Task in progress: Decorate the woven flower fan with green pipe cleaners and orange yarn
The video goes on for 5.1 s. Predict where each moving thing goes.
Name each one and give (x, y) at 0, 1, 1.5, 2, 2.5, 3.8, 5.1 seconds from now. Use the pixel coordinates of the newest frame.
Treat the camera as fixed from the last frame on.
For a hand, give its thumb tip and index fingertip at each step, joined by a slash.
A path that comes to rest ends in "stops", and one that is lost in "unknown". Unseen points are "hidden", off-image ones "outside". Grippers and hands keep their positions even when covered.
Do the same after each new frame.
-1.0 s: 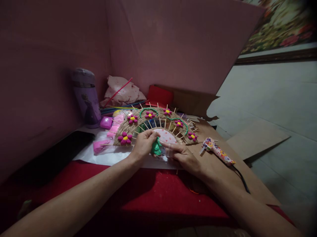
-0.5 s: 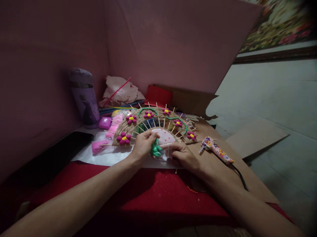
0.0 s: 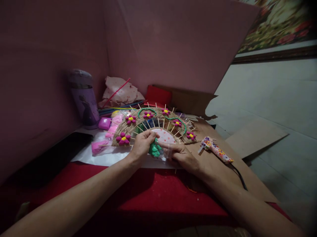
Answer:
right hand: (171, 158)/(156, 146) (171, 154)/(158, 148) (169, 150)/(158, 143) (168, 149)/(159, 146) (169, 153)/(160, 152) (169, 152)/(161, 154) (168, 153)/(164, 153)

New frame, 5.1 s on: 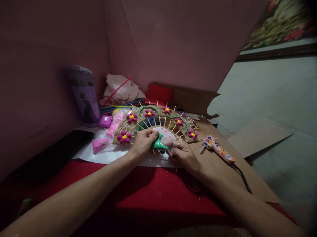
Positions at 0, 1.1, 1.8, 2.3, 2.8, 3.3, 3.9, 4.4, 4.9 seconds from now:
right hand: (169, 152)/(165, 151) (168, 147)/(160, 139) (170, 150)/(159, 139) (171, 149)/(161, 136) (170, 150)/(160, 139) (169, 148)/(161, 134) (169, 151)/(158, 139) stops

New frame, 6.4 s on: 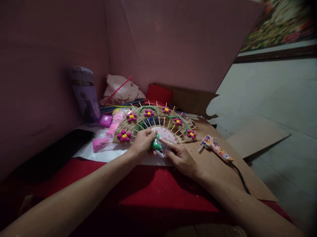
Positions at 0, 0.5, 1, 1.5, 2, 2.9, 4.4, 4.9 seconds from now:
clear plastic bag of green clay: (158, 145) (158, 146) (158, 146) (158, 146) (157, 148) (159, 141) (162, 138) (163, 136)
left hand: (158, 132)/(157, 138) (158, 133)/(157, 139) (159, 132)/(157, 139) (159, 132)/(158, 139) (159, 135)/(158, 141) (161, 130)/(159, 137) (164, 136)/(155, 134) (165, 138)/(162, 133)
right hand: (166, 151)/(156, 139) (166, 151)/(156, 140) (166, 152)/(155, 141) (165, 151)/(155, 140) (164, 154)/(153, 143) (167, 149)/(158, 138) (166, 144)/(164, 150) (168, 140)/(164, 142)

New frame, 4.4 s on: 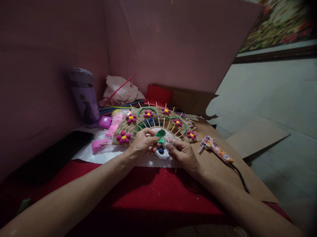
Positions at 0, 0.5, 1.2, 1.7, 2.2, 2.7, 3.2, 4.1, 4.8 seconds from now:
left hand: (164, 137)/(155, 135) (165, 139)/(162, 134) (167, 143)/(166, 132) (162, 145)/(159, 135) (168, 144)/(163, 136) (165, 143)/(162, 135) (166, 147)/(163, 134) (163, 144)/(160, 136) (165, 145)/(162, 138)
right hand: (166, 145)/(164, 151) (168, 142)/(164, 143) (167, 142)/(172, 154) (164, 147)/(171, 159) (168, 143)/(172, 153) (167, 143)/(168, 147) (164, 147)/(171, 157) (165, 145)/(163, 139) (169, 143)/(170, 143)

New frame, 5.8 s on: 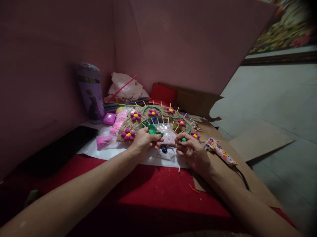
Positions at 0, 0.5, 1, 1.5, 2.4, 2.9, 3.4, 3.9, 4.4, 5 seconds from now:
clear plastic bag of green clay: (159, 131) (160, 132) (160, 132) (162, 134) (166, 135) (168, 138) (168, 141) stops
left hand: (162, 136)/(160, 133) (163, 136)/(160, 133) (164, 137)/(159, 133) (165, 138)/(162, 135) (166, 133)/(165, 137) (169, 139)/(168, 140) (167, 142)/(167, 143) (169, 142)/(167, 135) (171, 144)/(163, 137) (173, 139)/(165, 137)
right hand: (182, 144)/(180, 139) (183, 133)/(178, 133) (186, 131)/(179, 138) (186, 133)/(182, 137) (178, 137)/(173, 138) (174, 140)/(171, 141) (175, 141)/(171, 144) (171, 144)/(168, 143) (169, 147)/(168, 147) (172, 144)/(170, 145)

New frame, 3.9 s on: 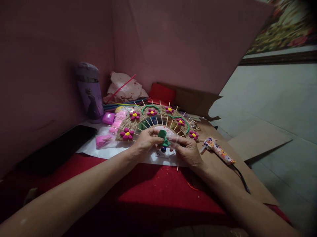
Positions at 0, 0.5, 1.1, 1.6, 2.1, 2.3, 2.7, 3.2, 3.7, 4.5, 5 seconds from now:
clear plastic bag of green clay: (165, 140) (165, 142) (166, 140) (166, 136) (163, 140) (164, 137) (163, 136) (162, 133) (162, 133) (163, 134) (153, 117)
left hand: (167, 141)/(165, 134) (169, 143)/(162, 136) (171, 138)/(164, 136) (170, 142)/(166, 131) (170, 145)/(165, 135) (172, 143)/(166, 135) (169, 139)/(166, 131) (164, 135)/(157, 131) (164, 135)/(158, 132) (165, 135)/(160, 131) (153, 116)/(148, 114)
right hand: (169, 143)/(167, 141) (168, 146)/(166, 146) (171, 142)/(169, 144) (174, 139)/(171, 138) (168, 146)/(166, 144) (170, 144)/(169, 147) (175, 137)/(173, 138) (185, 133)/(181, 135) (184, 137)/(182, 133) (185, 131)/(185, 129) (185, 130)/(184, 128)

